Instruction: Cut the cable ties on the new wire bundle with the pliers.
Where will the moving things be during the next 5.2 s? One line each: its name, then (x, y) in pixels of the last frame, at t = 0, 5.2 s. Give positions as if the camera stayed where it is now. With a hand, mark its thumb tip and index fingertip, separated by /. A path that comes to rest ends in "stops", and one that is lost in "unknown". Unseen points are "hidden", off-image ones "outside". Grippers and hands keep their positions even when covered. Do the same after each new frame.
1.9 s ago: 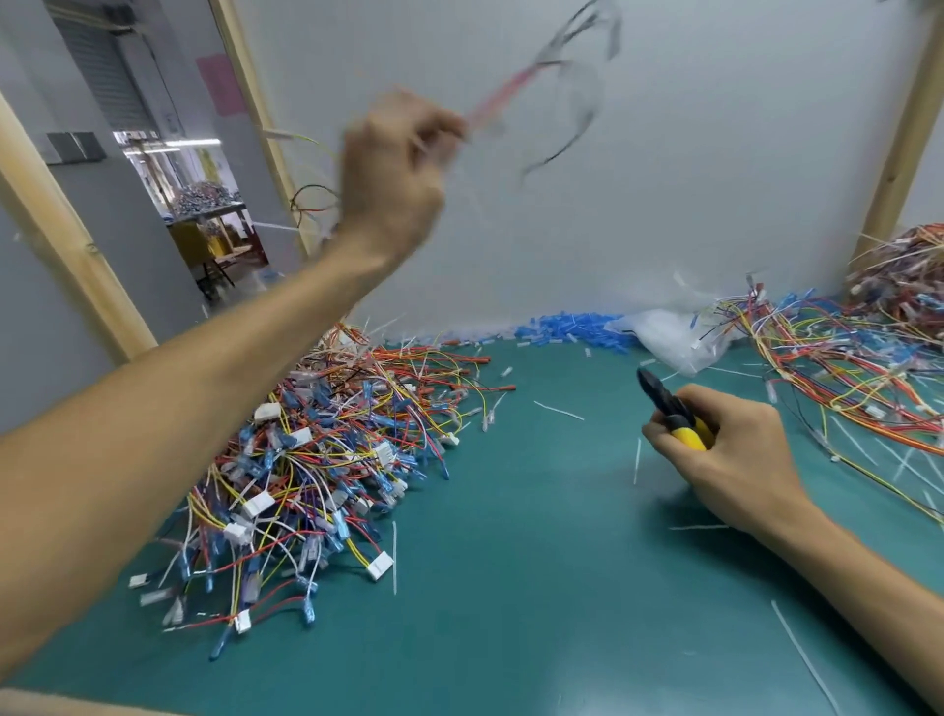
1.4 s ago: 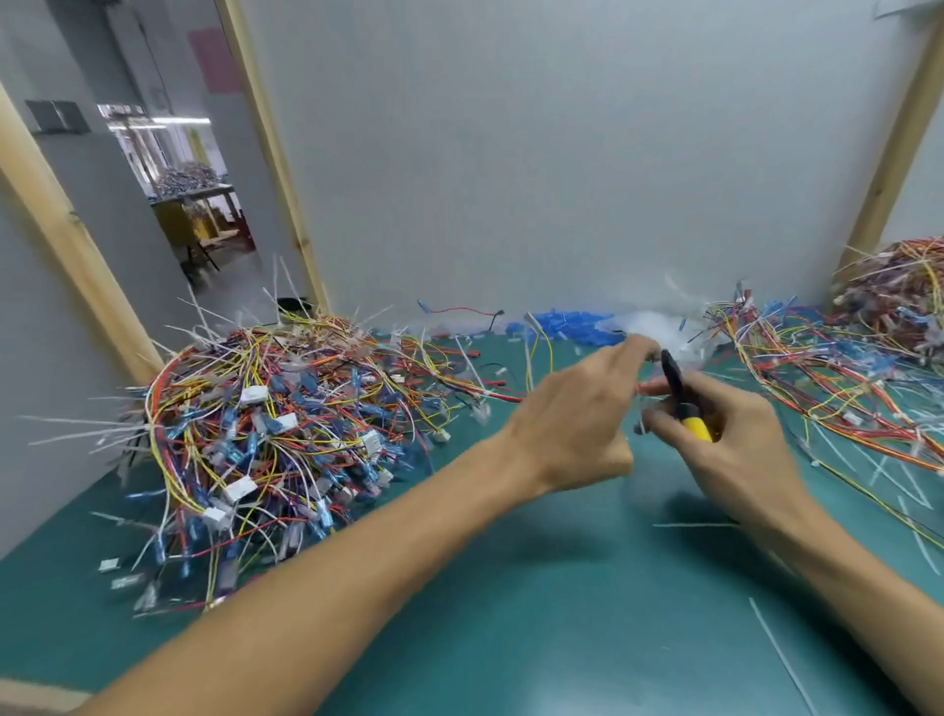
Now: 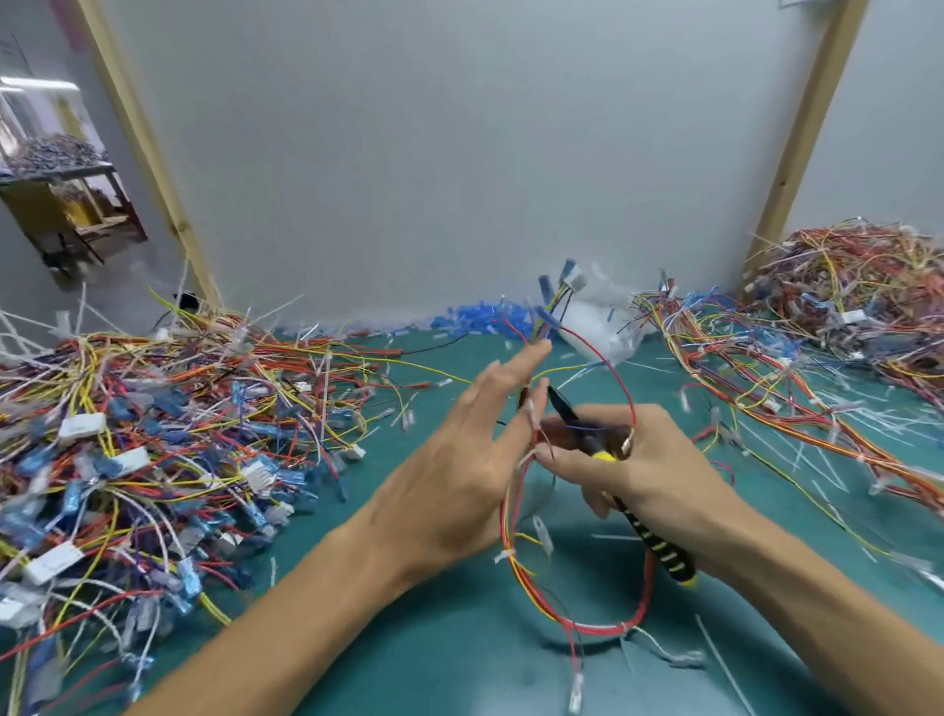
yellow and black cutting pliers: (611, 469) (686, 447)
multicolored wire bundle with cable ties: (519, 539) (654, 503)
left hand: (508, 440)/(531, 380) (514, 409)/(530, 394)
right hand: (537, 455)/(534, 448) (611, 438)/(602, 412)

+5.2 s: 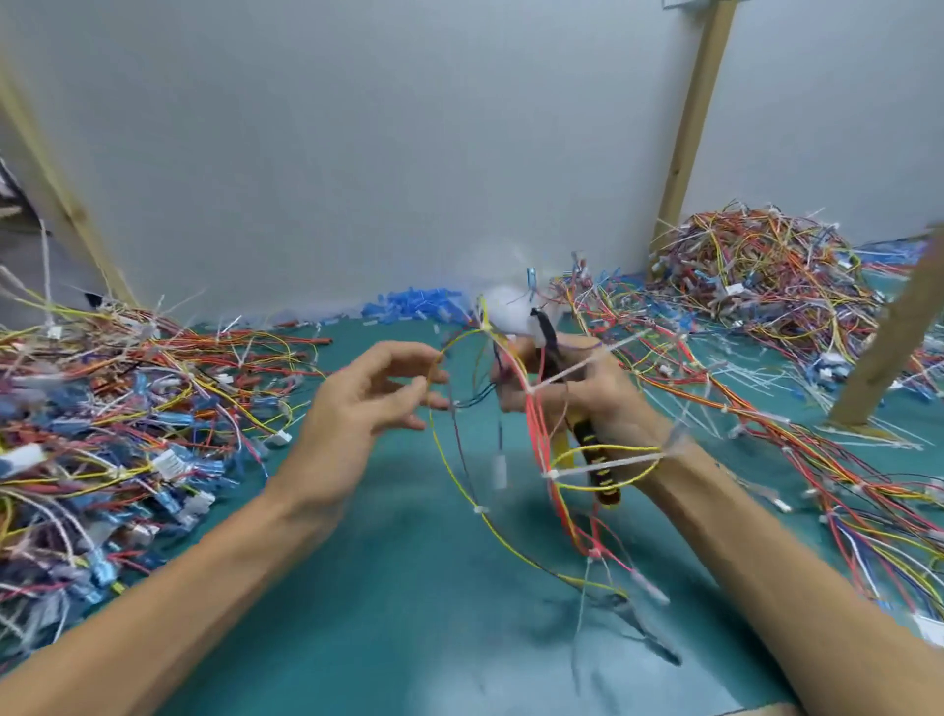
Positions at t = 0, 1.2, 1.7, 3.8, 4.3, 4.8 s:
yellow and black cutting pliers: (575, 406) (535, 389) (520, 394) (683, 338) (573, 435) (663, 342)
multicolored wire bundle with cable ties: (549, 458) (382, 470) (384, 462) (340, 415) (356, 442) (377, 476)
left hand: (422, 383)/(439, 368) (353, 378)/(365, 363) (340, 383)/(343, 351) unknown
right hand: (512, 403)/(505, 381) (487, 388)/(489, 354) (457, 399)/(497, 405) (668, 297)/(650, 323) (509, 462)/(558, 472) (635, 330)/(633, 357)

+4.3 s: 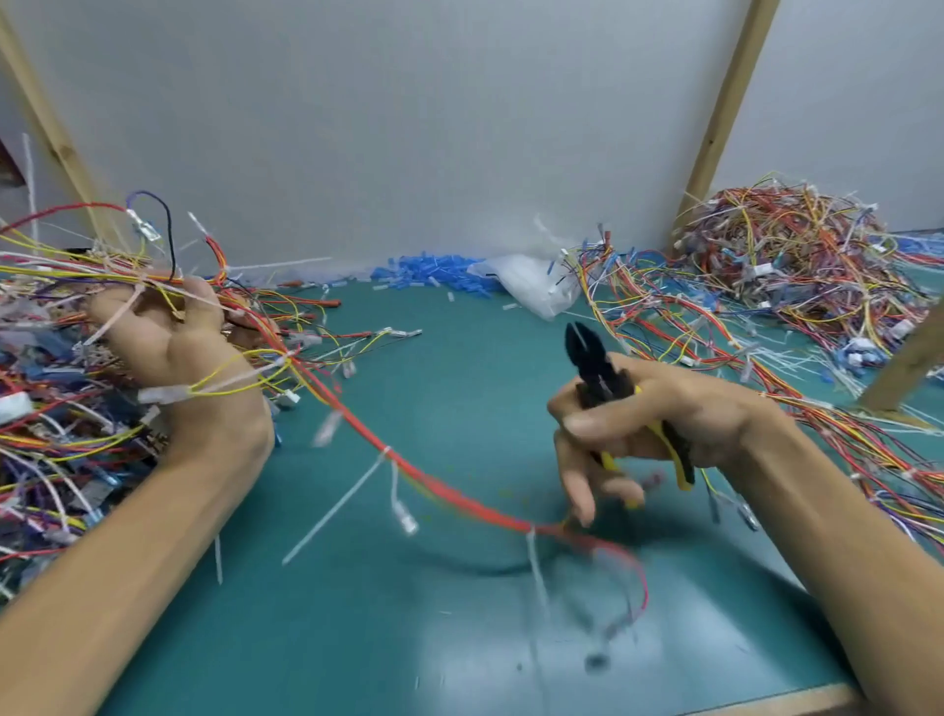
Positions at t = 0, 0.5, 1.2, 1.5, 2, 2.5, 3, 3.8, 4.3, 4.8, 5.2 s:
yellow and black cutting pliers: (619, 406) (698, 316) (539, 510) (555, 390) (571, 369) (566, 376) (562, 384) (624, 339) (620, 344) (583, 363) (590, 374)
multicolored wire bundle with cable ties: (371, 408) (396, 444) (398, 431) (423, 460) (481, 481) (499, 495) (513, 504) (574, 439) (560, 443) (534, 473) (530, 478)
right hand: (549, 431)/(599, 445) (669, 303)/(663, 331) (476, 500)/(508, 537) (501, 365)/(513, 402) (506, 373)/(511, 379) (482, 404)/(494, 398) (489, 407)/(501, 413) (584, 313)/(570, 308) (572, 319)/(569, 313) (514, 351)/(516, 353) (537, 358)/(513, 352)

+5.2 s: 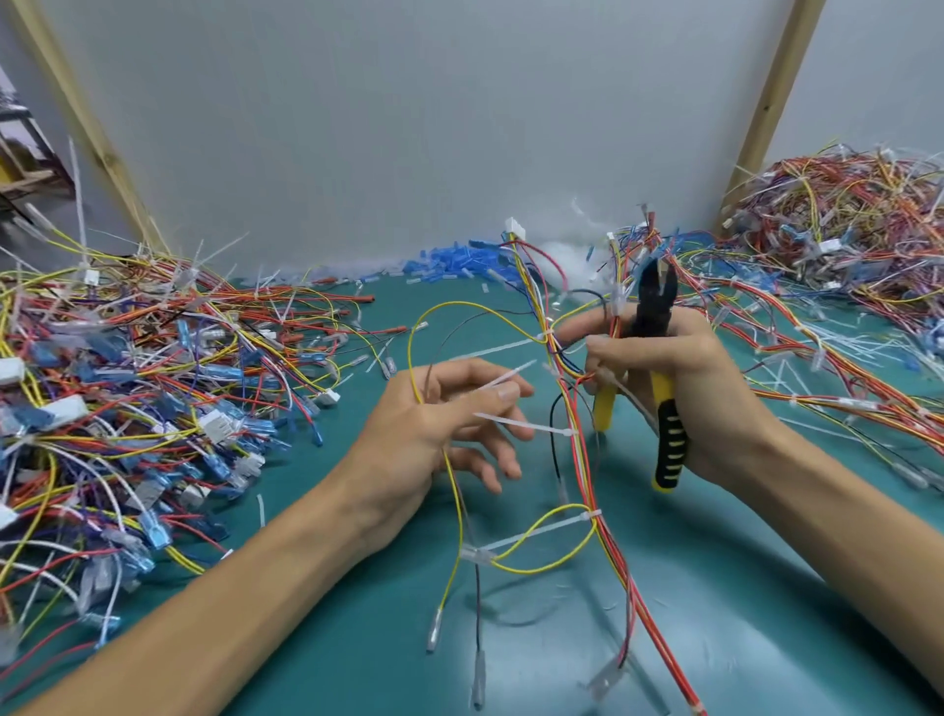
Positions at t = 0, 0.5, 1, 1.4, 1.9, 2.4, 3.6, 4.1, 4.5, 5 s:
yellow and black cutting pliers: (649, 366) (639, 371) (636, 374) (646, 442) (641, 406) (673, 384) (640, 337) (709, 268) (593, 351) (580, 371)
multicolored wire bundle with cable ties: (584, 480) (576, 479) (468, 424) (419, 391) (429, 350) (434, 378) (431, 461) (429, 471) (444, 484) (464, 499)
left hand: (514, 390)/(529, 395) (552, 454)/(568, 416) (441, 354)/(455, 316) (361, 311)/(355, 290) (332, 304)/(320, 292) (356, 322)/(351, 301) (430, 397)/(437, 289) (432, 415)/(447, 296) (451, 413)/(477, 308) (460, 437)/(508, 320)
right hand: (589, 351)/(562, 344) (576, 362)/(548, 353) (566, 349)/(558, 378) (574, 453)/(539, 496) (573, 401)/(503, 413) (609, 348)/(591, 385) (585, 326)/(628, 363) (658, 249)/(650, 253) (572, 367)/(595, 342) (557, 387)/(585, 374)

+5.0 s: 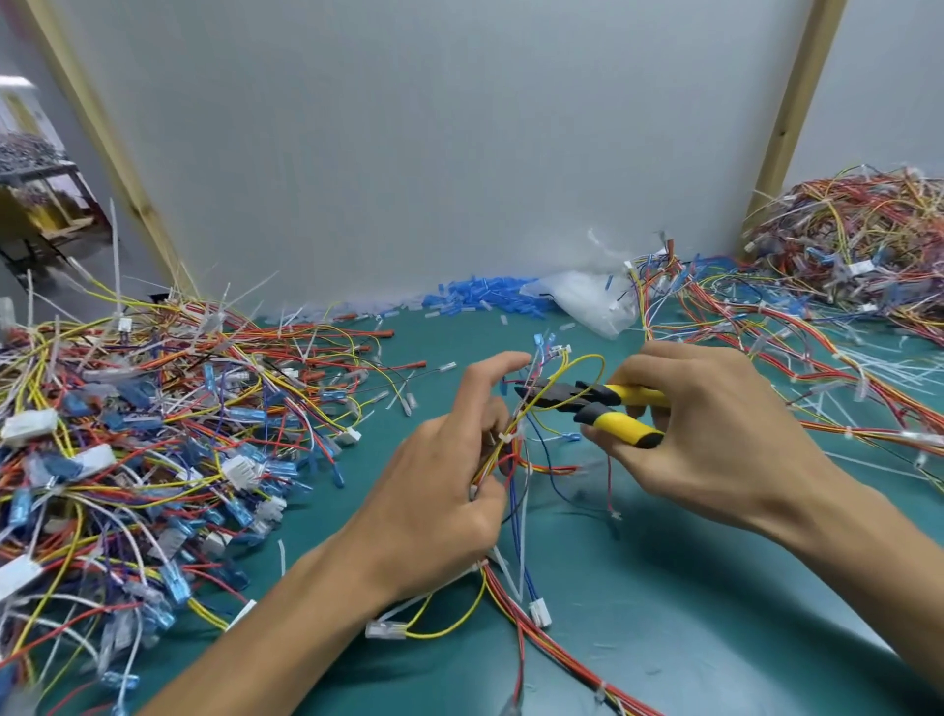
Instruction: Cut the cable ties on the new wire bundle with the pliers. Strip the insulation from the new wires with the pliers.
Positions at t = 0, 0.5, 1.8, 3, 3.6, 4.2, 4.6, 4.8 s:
yellow and black cutting pliers: (608, 407) (615, 412) (654, 386) (609, 411) (599, 418) (596, 424) stops
multicolored wire bundle with cable ties: (491, 546) (489, 541) (570, 483) (455, 547) (467, 569) (455, 564) stops
left hand: (485, 478)/(532, 357) (520, 442)/(539, 380) (338, 367)/(350, 315) (505, 398)/(508, 433) (517, 414)/(511, 449) (502, 423)/(502, 450) (500, 427)/(503, 455) (503, 430)/(506, 456)
right hand: (585, 425)/(613, 410) (606, 419)/(624, 417) (633, 399)/(667, 415) (579, 442)/(624, 444) (572, 444)/(604, 425) (568, 455)/(585, 409) (566, 459)/(596, 432) (572, 455)/(616, 445)

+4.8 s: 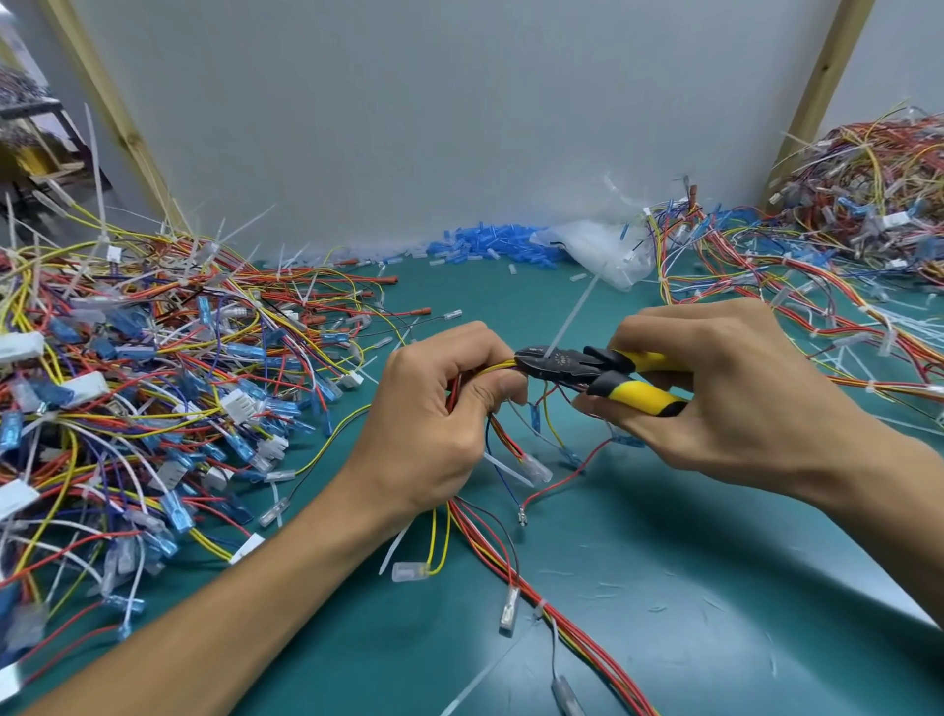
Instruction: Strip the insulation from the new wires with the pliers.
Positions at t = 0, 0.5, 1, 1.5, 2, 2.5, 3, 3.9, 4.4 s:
left hand: (513, 372)/(516, 399) (513, 367)/(517, 399) (517, 367)/(516, 394) (507, 358)/(511, 382) (509, 359)/(510, 383) (512, 366)/(516, 391) (497, 353)/(507, 380) (503, 353)/(508, 382) (505, 353)/(509, 383)
right hand: (584, 399)/(631, 390) (577, 403)/(623, 391) (583, 399)/(628, 392) (586, 393)/(636, 396) (584, 399)/(636, 401) (587, 401)/(609, 397) (585, 393)/(606, 382) (592, 390)/(604, 377) (600, 376)/(619, 383)

